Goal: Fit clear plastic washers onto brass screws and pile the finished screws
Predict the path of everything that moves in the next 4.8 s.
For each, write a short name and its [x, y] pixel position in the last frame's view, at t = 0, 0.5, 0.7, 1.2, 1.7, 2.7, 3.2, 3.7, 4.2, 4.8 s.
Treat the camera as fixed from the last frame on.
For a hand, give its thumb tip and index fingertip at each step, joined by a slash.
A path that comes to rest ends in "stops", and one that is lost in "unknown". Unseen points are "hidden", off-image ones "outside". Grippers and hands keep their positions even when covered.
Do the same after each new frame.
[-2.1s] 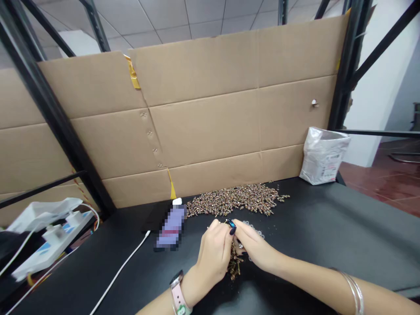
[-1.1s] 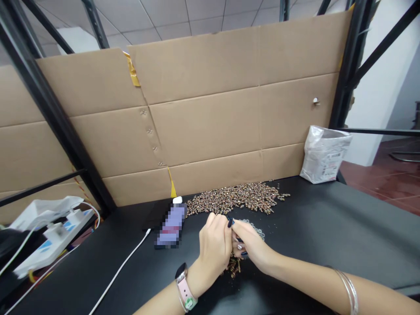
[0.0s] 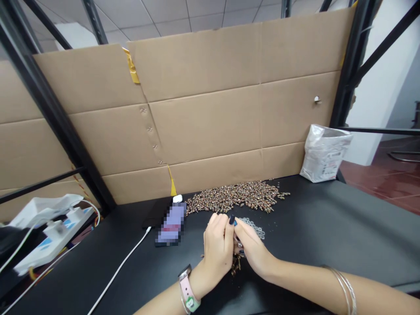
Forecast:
brass screw: [232, 225] [232, 220] [243, 198] hidden hidden hidden hidden hidden hidden hidden
brass screw: hidden hidden hidden hidden [224, 218] [226, 217] [228, 216] [226, 224] [228, 222] [258, 192]
left hand: [227, 222]/[228, 237] [224, 222]/[223, 230] [223, 227]/[225, 228] [221, 219]/[223, 229] [225, 220]/[225, 219] [226, 224]/[230, 231] [223, 217]/[227, 230] [231, 219]/[225, 236] [230, 215]/[226, 230] [222, 229]/[224, 225]
right hand: [233, 223]/[236, 235] [237, 218]/[238, 225] [248, 198]/[244, 199] [247, 191]/[250, 194] [245, 191]/[245, 198] [231, 222]/[236, 235] [231, 223]/[231, 232] [229, 229]/[232, 235] [232, 224]/[232, 230] [258, 194]/[259, 198]

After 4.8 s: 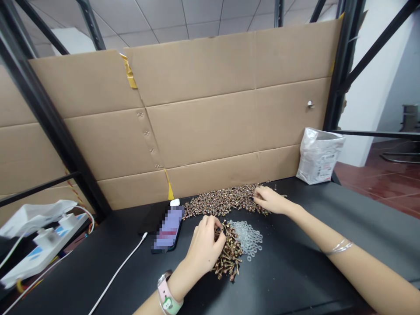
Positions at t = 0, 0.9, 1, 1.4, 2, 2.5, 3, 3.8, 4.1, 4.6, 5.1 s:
brass screw: hidden hidden hidden [227, 224] [229, 226] [231, 227] [229, 226] [245, 197] hidden hidden hidden
left hand: [219, 233]/[221, 230] [220, 231]/[223, 228] [221, 230]/[223, 227] [225, 228]/[228, 236] [226, 225]/[230, 237] [226, 225]/[228, 237] [223, 225]/[227, 237] [220, 230]/[220, 233] [221, 233]/[223, 230] [221, 230]/[223, 228] [227, 230]/[231, 234]
right hand: [255, 197]/[256, 201] [255, 204]/[258, 208] [254, 200]/[258, 204] [230, 224]/[234, 228] [229, 224]/[237, 239] [229, 225]/[238, 236] [229, 224]/[236, 233] [251, 200]/[244, 201] [257, 204]/[252, 200] [245, 202]/[247, 205] [228, 220]/[235, 231]

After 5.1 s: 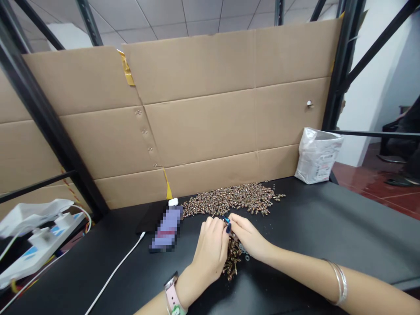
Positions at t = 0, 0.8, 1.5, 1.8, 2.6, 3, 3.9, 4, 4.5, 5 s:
brass screw: hidden hidden [225, 225] [225, 226] [224, 229] [224, 230] [225, 228] [228, 229] [239, 201] hidden
left hand: [225, 230]/[229, 235] [224, 228]/[227, 241] [224, 225]/[231, 230] [223, 222]/[226, 239] [224, 229]/[221, 244] [226, 227]/[223, 242] [224, 227]/[222, 243] [226, 227]/[225, 240] [220, 236]/[220, 238] [249, 274]/[239, 238]
right hand: [226, 220]/[233, 232] [229, 225]/[236, 238] [232, 230]/[230, 239] [231, 233]/[229, 237] [227, 236]/[229, 239] [228, 238]/[228, 239] [230, 234]/[229, 237] [231, 232]/[230, 235] [246, 205]/[240, 202] [251, 201]/[251, 199]

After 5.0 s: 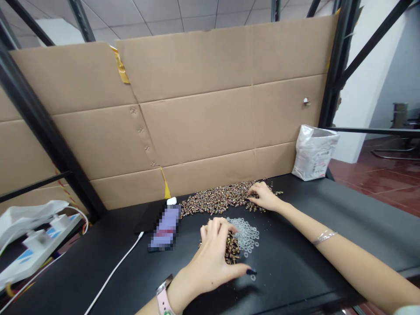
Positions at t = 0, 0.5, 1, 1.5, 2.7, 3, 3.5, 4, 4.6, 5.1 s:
brass screw: hidden hidden [223, 215] [226, 228] [228, 228] [227, 220] [226, 219] [223, 218] [253, 194] hidden
left hand: [247, 270]/[237, 235] [227, 237]/[230, 233] [222, 219]/[223, 216] [232, 233]/[229, 233] [231, 223]/[230, 242] [228, 224]/[232, 229] [227, 221]/[232, 230] [220, 216]/[223, 229] [220, 227]/[220, 228] [221, 228]/[221, 229]
right hand: [249, 198]/[249, 196] [251, 196]/[251, 195] [231, 217]/[228, 214] [229, 221]/[236, 233] [228, 233]/[232, 236] [230, 222]/[235, 232] [229, 221]/[235, 235] [231, 226]/[231, 230] [256, 196]/[252, 196] [251, 198]/[249, 200]

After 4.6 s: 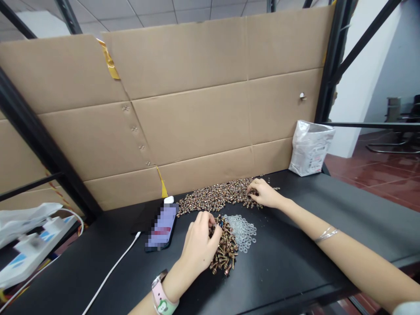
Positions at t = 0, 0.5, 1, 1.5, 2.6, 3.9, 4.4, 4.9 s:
left hand: [215, 226]/[215, 227] [215, 227]/[216, 228] [215, 229]/[217, 229] [215, 229]/[217, 228] [227, 233]/[226, 235] [220, 227]/[222, 238] [220, 226]/[222, 234] [224, 228]/[225, 232]
right hand: [252, 193]/[248, 193] [247, 196]/[245, 198] [247, 193]/[245, 196] [247, 198]/[245, 200] [222, 231]/[232, 231] [225, 222]/[225, 234] [224, 222]/[224, 234] [225, 220]/[227, 230]

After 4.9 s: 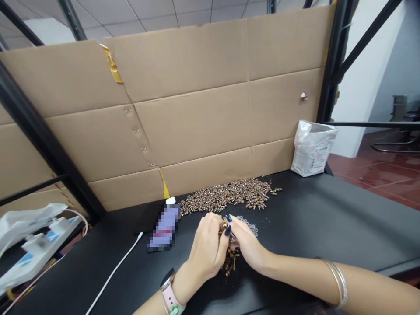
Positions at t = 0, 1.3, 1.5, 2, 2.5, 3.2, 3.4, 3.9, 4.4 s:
brass screw: [224, 226] [224, 221] [224, 221] [220, 219] [237, 198] hidden hidden hidden hidden
left hand: [224, 229]/[226, 233] [221, 226]/[222, 237] [221, 227]/[224, 234] [215, 219]/[220, 232] [213, 231]/[215, 229] [213, 225]/[215, 224] [217, 225]/[218, 230] [216, 231]/[219, 242] [217, 230]/[219, 240]
right hand: [225, 221]/[228, 232] [224, 221]/[229, 234] [222, 221]/[229, 235] [226, 223]/[228, 232] [241, 200]/[237, 200] [231, 204]/[229, 205] [226, 222]/[225, 224] [219, 222]/[227, 247] [220, 224]/[226, 238]

